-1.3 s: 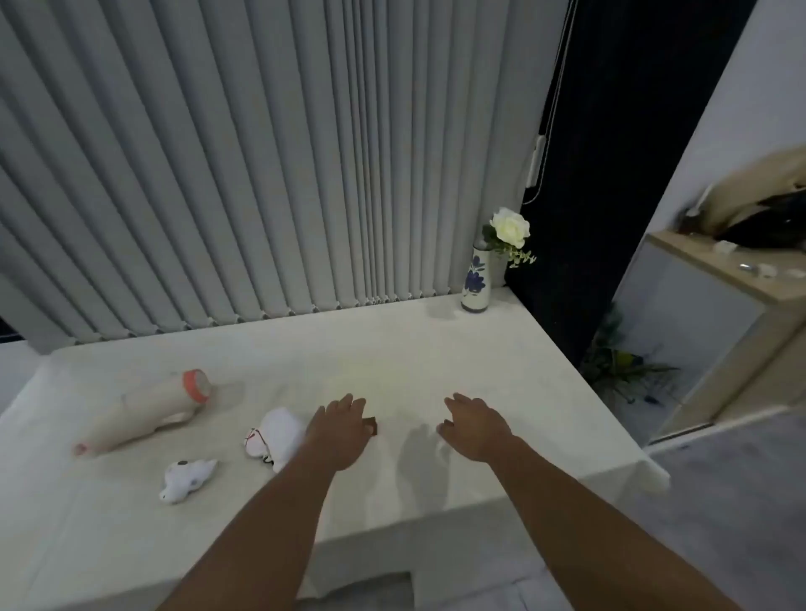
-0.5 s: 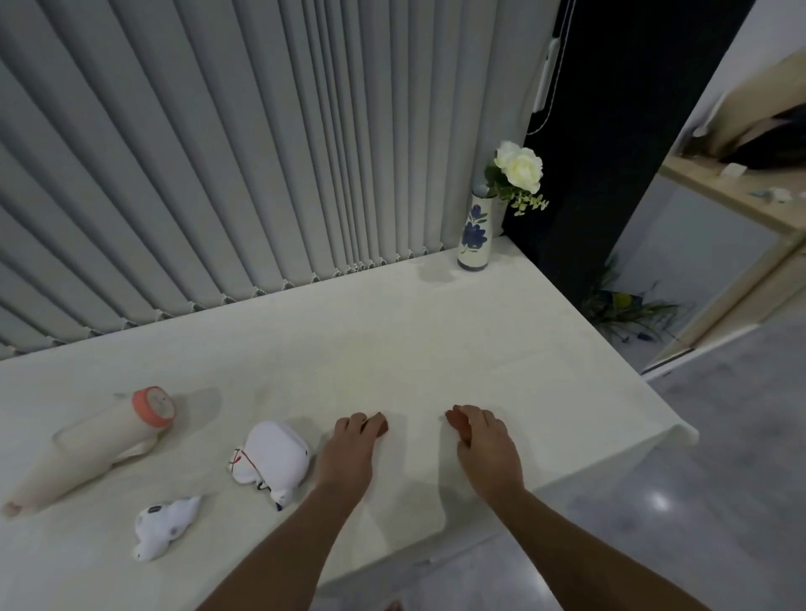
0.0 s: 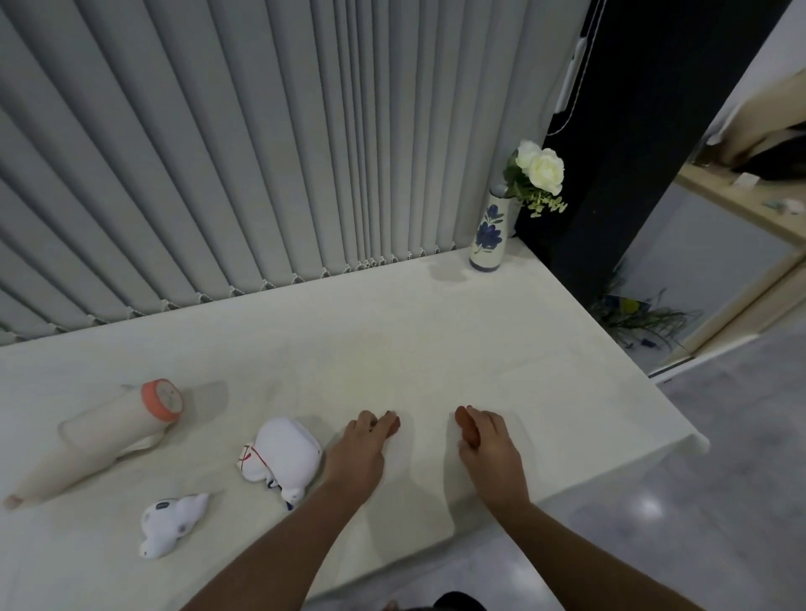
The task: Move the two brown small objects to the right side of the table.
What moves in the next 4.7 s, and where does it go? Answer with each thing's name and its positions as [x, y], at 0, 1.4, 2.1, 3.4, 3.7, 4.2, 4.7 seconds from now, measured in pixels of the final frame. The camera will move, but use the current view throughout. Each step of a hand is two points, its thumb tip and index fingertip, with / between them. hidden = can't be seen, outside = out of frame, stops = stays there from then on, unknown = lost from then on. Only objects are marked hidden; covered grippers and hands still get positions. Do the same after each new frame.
small brown figurine: [393, 425] [466, 359] [467, 369] [466, 372] [474, 373] stops
small brown figurine: [466, 425] [483, 365] [486, 375] [488, 371] [494, 374] stops
left hand: [372, 443]/[392, 410] [459, 363]/[460, 348] [459, 373]/[467, 359] [461, 379]/[470, 360] [458, 379]/[458, 348] [400, 387]/[396, 364] [251, 465]/[241, 438]
right hand: [464, 438]/[466, 409] [490, 368]/[480, 353] [490, 377]/[483, 368] [500, 374]/[493, 372] [499, 365]/[492, 345] [454, 372]/[442, 344] [312, 442]/[305, 408]

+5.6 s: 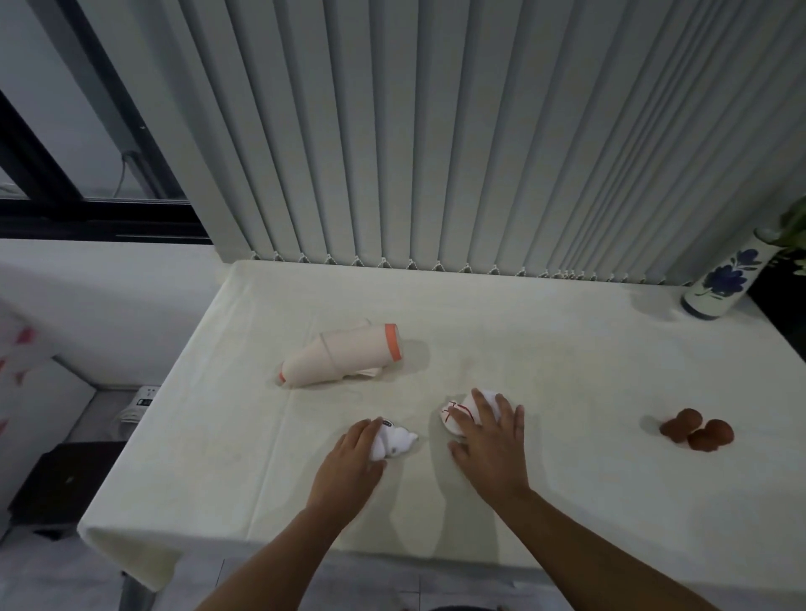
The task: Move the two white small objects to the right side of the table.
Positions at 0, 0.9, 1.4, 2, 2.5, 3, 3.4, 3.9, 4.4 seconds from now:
small white spotted cat figurine: [392, 441] [393, 420] [405, 423] [441, 409] [501, 381] [549, 383] [548, 376] [551, 377] [553, 380]
larger white cat figurine with purple cord: [470, 412] [465, 402] [461, 410] [485, 401] [543, 388] [587, 399] [601, 396] stops
left hand: [379, 464]/[377, 419] [382, 441]/[385, 412] [390, 441]/[391, 413] [424, 425]/[419, 400] [483, 393]/[476, 369] [533, 386]/[536, 363] [536, 373]/[544, 353] [545, 370]/[555, 352] [552, 372]/[562, 354]
right hand: [456, 453]/[458, 419] [450, 439]/[463, 415] [449, 422]/[461, 409] [484, 411]/[479, 390] [546, 397]/[539, 382] [604, 401]/[583, 394] [617, 392]/[598, 388] [619, 389]/[609, 389] [626, 390]/[616, 372]

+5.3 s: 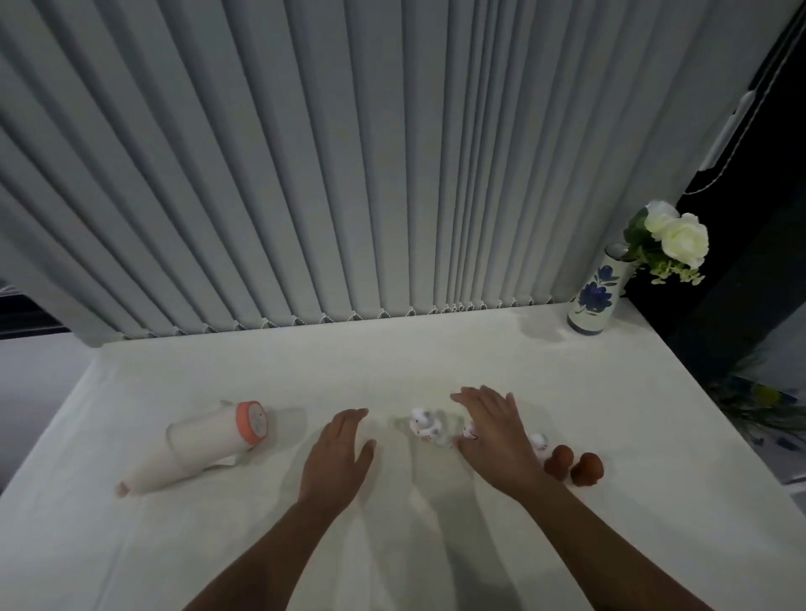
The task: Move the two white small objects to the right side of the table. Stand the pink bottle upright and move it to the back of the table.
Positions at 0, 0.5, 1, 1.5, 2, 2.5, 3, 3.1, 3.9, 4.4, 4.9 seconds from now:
pink doll-shaped bottle: [198, 445] [198, 445] [198, 445] [154, 467] [156, 451] [165, 435] [146, 429] [144, 431] [193, 401] [242, 394] [325, 399]
left hand: [372, 440]/[365, 412] [237, 470]/[229, 452] [108, 509]/[104, 483] [98, 500]/[109, 459] [105, 507]/[113, 442] [125, 471]/[126, 422] [123, 434]/[120, 434] [116, 431]/[117, 437] [158, 400]/[165, 372] [223, 385]/[224, 358] [313, 393]/[310, 366]
right hand: [461, 434]/[452, 398] [334, 463]/[326, 429] [173, 537]/[169, 479] [131, 525]/[149, 456] [137, 480]/[159, 422] [145, 451]/[177, 410] [149, 418]/[148, 398] [142, 419]/[139, 398] [189, 386]/[197, 362] [233, 377]/[233, 347] [321, 384]/[320, 360]

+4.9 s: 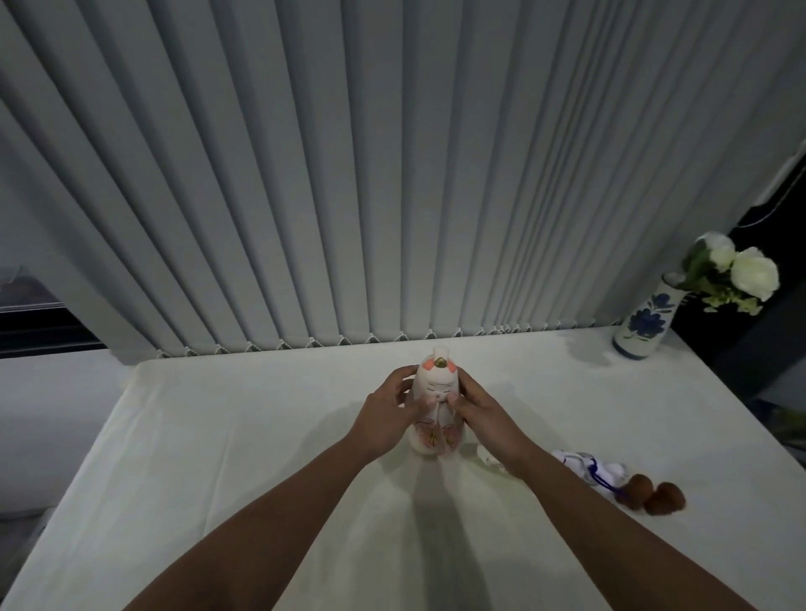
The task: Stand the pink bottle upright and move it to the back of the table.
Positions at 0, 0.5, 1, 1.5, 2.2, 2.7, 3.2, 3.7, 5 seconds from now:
pink doll-shaped bottle: [436, 404] [450, 404] [461, 392] [455, 395] [466, 373] [560, 361] [623, 329] [619, 306] [610, 298]
left hand: [437, 398]/[427, 370] [447, 395]/[440, 370] [465, 417]/[441, 373] [452, 432]/[438, 379] [462, 408]/[453, 363] [563, 401]/[543, 349] [631, 364]/[607, 322] [624, 335]/[604, 302] [603, 321]/[581, 298]
right hand: [447, 390]/[438, 364] [466, 395]/[454, 374] [469, 421]/[474, 370] [467, 426]/[466, 379] [479, 404]/[474, 361] [581, 394]/[572, 345] [643, 355]/[635, 315] [631, 331]/[625, 302] [628, 327]/[622, 316]

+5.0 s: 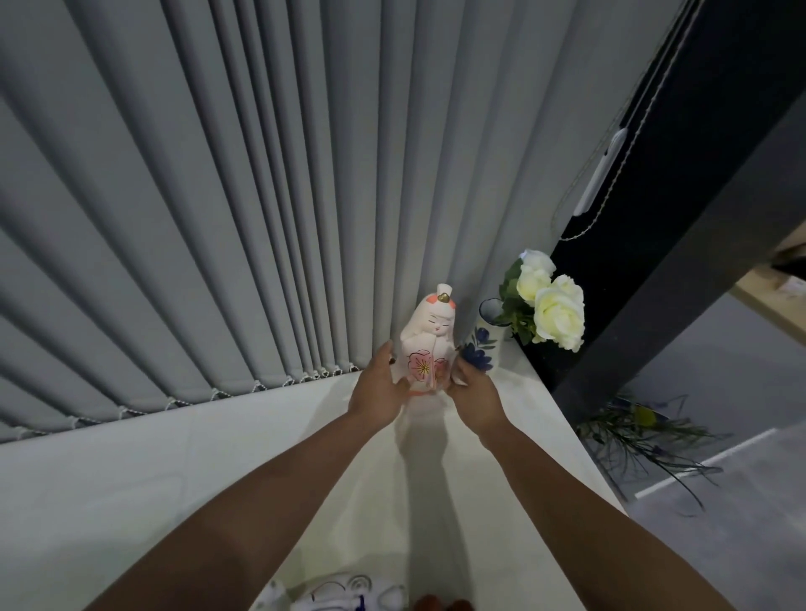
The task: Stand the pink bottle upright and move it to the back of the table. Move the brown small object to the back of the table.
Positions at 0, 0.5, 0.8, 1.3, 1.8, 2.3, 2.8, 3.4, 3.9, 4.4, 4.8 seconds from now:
small brown figurine: [428, 603] [428, 603] [428, 603] outside [425, 606] [469, 542] [508, 478] [501, 439] stops
small brown figurine: [461, 606] [461, 606] [461, 606] outside outside [513, 544] [553, 475] [528, 433] [522, 431] stops
left hand: [414, 377]/[395, 343] [440, 489]/[425, 445] outside/[440, 542] outside/[443, 607] outside/[435, 596] [491, 581]/[482, 550] [542, 504]/[521, 485] [531, 456]/[517, 450] [536, 454]/[521, 451] [537, 455]/[515, 434] [530, 455]/[503, 423]
right hand: [447, 382]/[445, 363] [469, 450]/[467, 416] [497, 575]/[481, 519] outside/[469, 600] outside [529, 573]/[517, 543] [578, 494]/[566, 477] [555, 445]/[541, 431] [550, 441]/[528, 417] [551, 441]/[529, 417] [562, 438]/[543, 426]

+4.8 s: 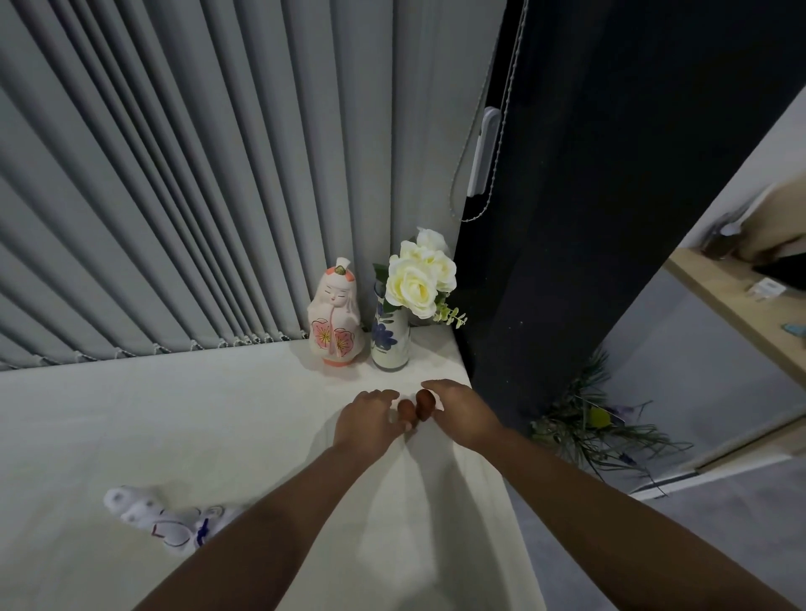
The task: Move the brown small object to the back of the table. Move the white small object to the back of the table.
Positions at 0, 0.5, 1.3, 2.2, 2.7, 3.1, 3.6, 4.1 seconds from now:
small white spotted cat figurine: [131, 506] [131, 506] [167, 504] [161, 486] [239, 411] [282, 386] [303, 374] [305, 376]
larger white cat figurine with purple cord: [191, 528] [191, 528] [227, 517] [247, 492] [310, 419] [337, 403] [343, 396] [345, 398]
left hand: [409, 420]/[396, 391] [349, 437]/[348, 410] [113, 519]/[146, 471] [130, 496]/[140, 472] [216, 416]/[223, 393] [266, 382]/[271, 364] [291, 369]/[296, 356] [293, 373]/[299, 352]
right hand: [442, 408]/[433, 397] [430, 457]/[418, 435] [199, 562]/[229, 496] [242, 523]/[235, 499] [305, 434]/[317, 412] [345, 410]/[349, 389] [351, 406]/[356, 389] [351, 409]/[356, 389]

